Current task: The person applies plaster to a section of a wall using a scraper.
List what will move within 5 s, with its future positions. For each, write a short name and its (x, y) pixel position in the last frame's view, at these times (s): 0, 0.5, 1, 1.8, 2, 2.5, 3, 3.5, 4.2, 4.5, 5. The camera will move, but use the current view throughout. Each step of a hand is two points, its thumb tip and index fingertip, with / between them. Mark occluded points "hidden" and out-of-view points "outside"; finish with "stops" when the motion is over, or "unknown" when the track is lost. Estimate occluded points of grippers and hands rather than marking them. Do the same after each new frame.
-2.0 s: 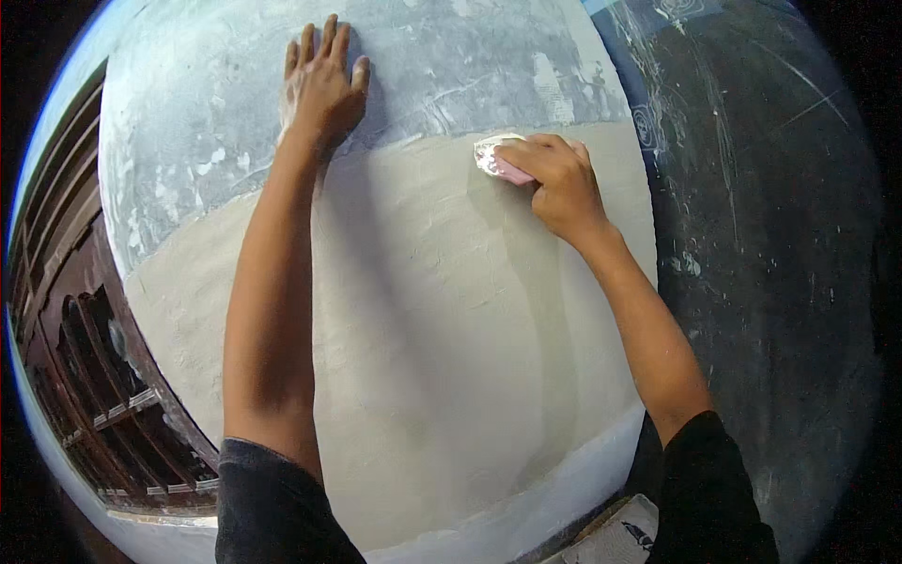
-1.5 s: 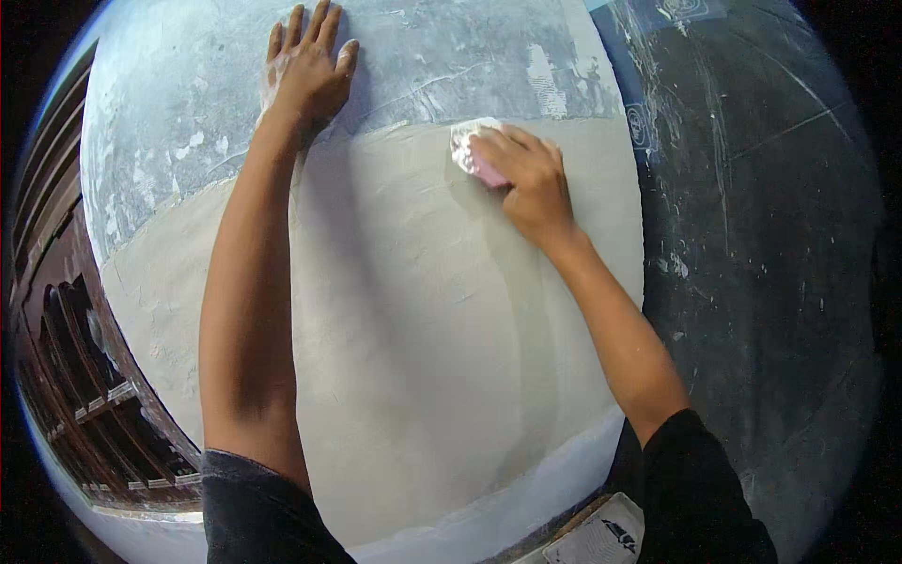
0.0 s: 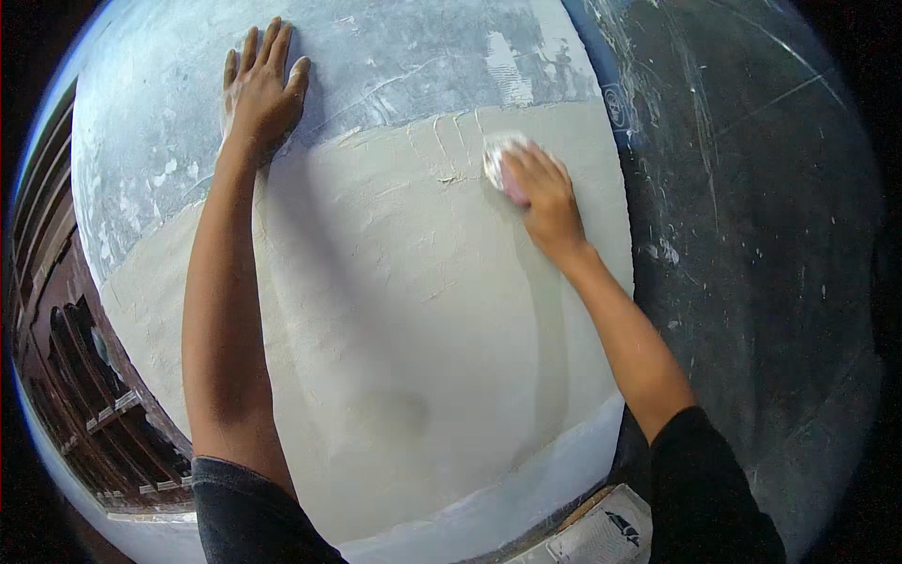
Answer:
pink plastic plaster scraper: (509, 166) (466, 207) (478, 162) (511, 209) (498, 155) (523, 151) (520, 138) (513, 142) (496, 310) (480, 191) (514, 118)
right hand: (528, 189)/(507, 159) (479, 227)/(461, 196) (502, 189)/(481, 155) (527, 223)/(504, 194) (520, 177)/(498, 146) (545, 177)/(526, 141) (545, 162)/(528, 124) (533, 169)/(516, 132) (493, 316)/(485, 286) (490, 228)/(477, 189) (535, 150)/(511, 110)

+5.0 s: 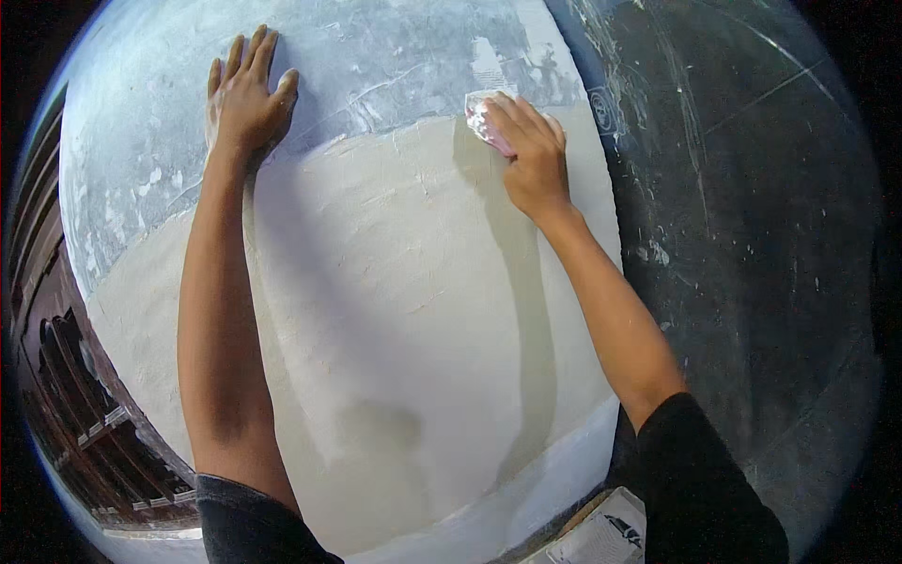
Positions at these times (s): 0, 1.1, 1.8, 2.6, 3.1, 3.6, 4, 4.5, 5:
pink plastic plaster scraper: (492, 123) (523, 134) (484, 218) (545, 309) (543, 398) (619, 501) (637, 538) (632, 546) (641, 556)
left hand: (287, 70)/(272, 30) (281, 70)/(268, 28) (278, 73)/(265, 32) (276, 80)/(263, 37) (274, 79)/(266, 38) (589, 443)/(581, 399) (592, 562)/(589, 537) outside/(608, 542) outside/(607, 540)
right hand: (514, 154)/(489, 115) (536, 162)/(519, 128) (498, 238)/(479, 205) (551, 315)/(539, 287) (551, 415)/(539, 395) (625, 505)/(626, 497) (628, 540)/(631, 532) (642, 553)/(634, 540) outside/(638, 551)

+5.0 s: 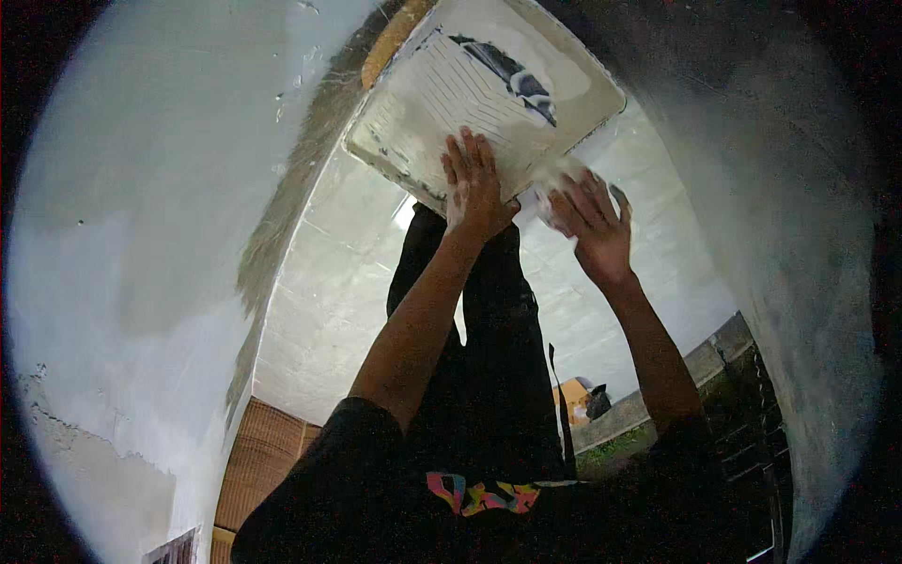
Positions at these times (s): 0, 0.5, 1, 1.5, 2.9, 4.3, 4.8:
pink plastic plaster scraper: (560, 197) (561, 177) (514, 181) hidden hidden hidden hidden
left hand: (514, 201)/(480, 135) (519, 199)/(485, 136) (510, 205)/(483, 133) (451, 193)/(469, 133) (421, 168)/(434, 119) unknown
right hand: (579, 219)/(554, 188) (585, 200)/(561, 172) (530, 197)/(535, 191) (518, 181)/(525, 177) (485, 193)/(497, 193) unknown

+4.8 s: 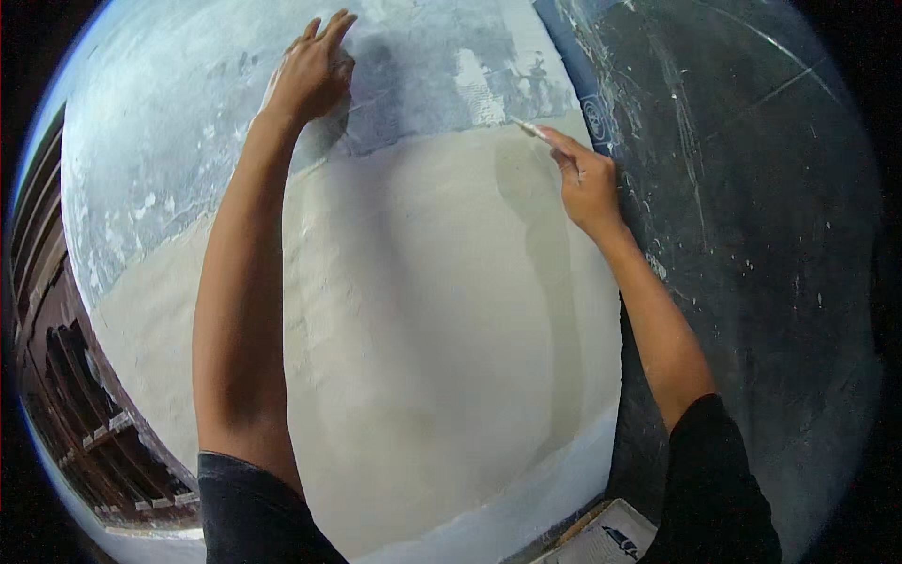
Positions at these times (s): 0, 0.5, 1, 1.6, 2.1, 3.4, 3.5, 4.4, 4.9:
pink plastic plaster scraper: (534, 133) (520, 148) (502, 173) (525, 223) (522, 244) (607, 400) (609, 406) outside outside
right hand: (558, 154)/(542, 129) (554, 165)/(524, 138) (528, 193)/(501, 169) (543, 232)/(524, 205) (540, 248)/(521, 220) (612, 417)/(608, 395) (616, 423)/(612, 401) outside outside

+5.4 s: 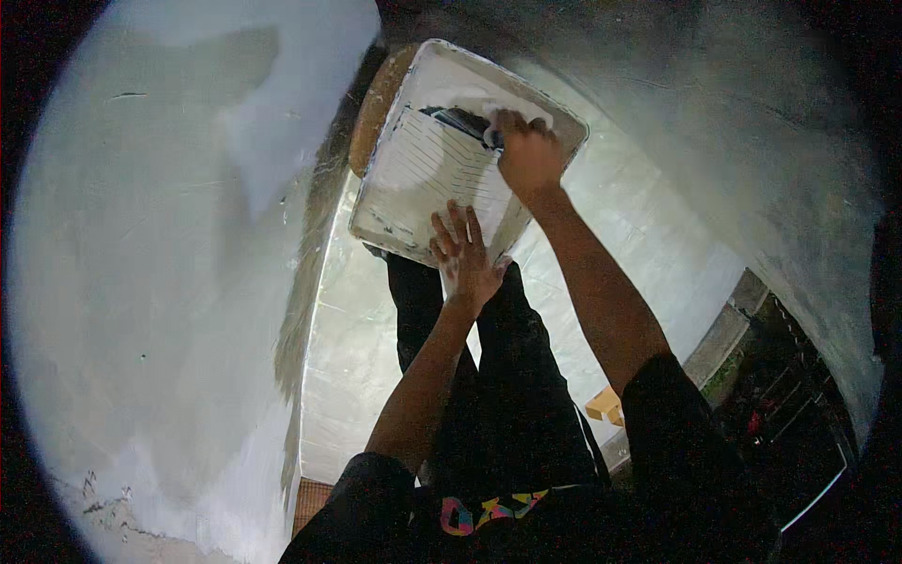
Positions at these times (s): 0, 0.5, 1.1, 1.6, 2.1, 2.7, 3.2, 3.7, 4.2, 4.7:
pink plastic plaster scraper: (505, 127) (486, 136) (541, 155) hidden hidden hidden hidden hidden hidden hidden
left hand: (507, 261)/(466, 206) (482, 258)/(457, 208) (408, 365)/(360, 324) unknown
right hand: (512, 145)/(504, 116) (497, 160)/(491, 133) (595, 179)/(546, 108) unknown

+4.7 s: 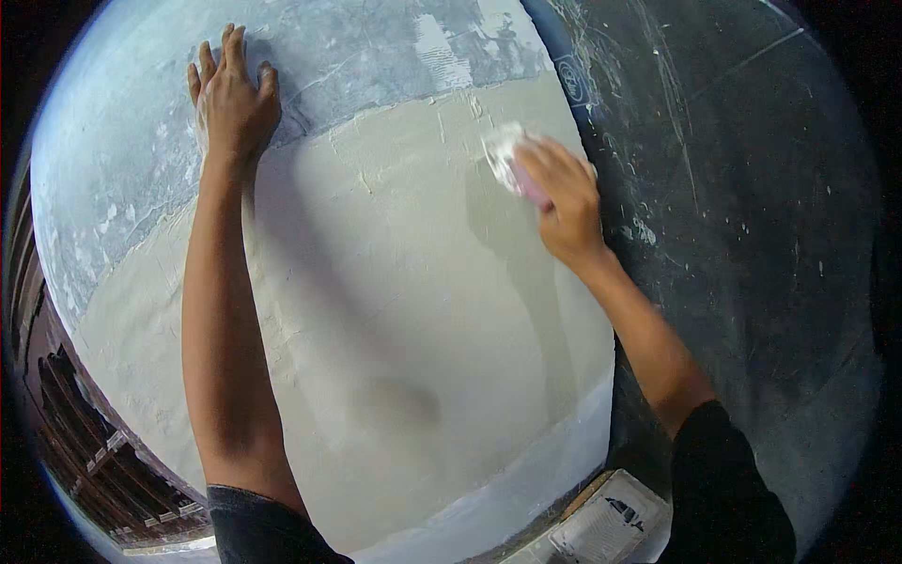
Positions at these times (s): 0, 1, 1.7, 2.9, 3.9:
pink plastic plaster scraper: (516, 164) (517, 255) (503, 199) (502, 200) (506, 232)
right hand: (537, 191)/(515, 157) (532, 263)/(515, 236) (531, 221)/(505, 187) (526, 221)/(503, 189) (525, 243)/(507, 214)

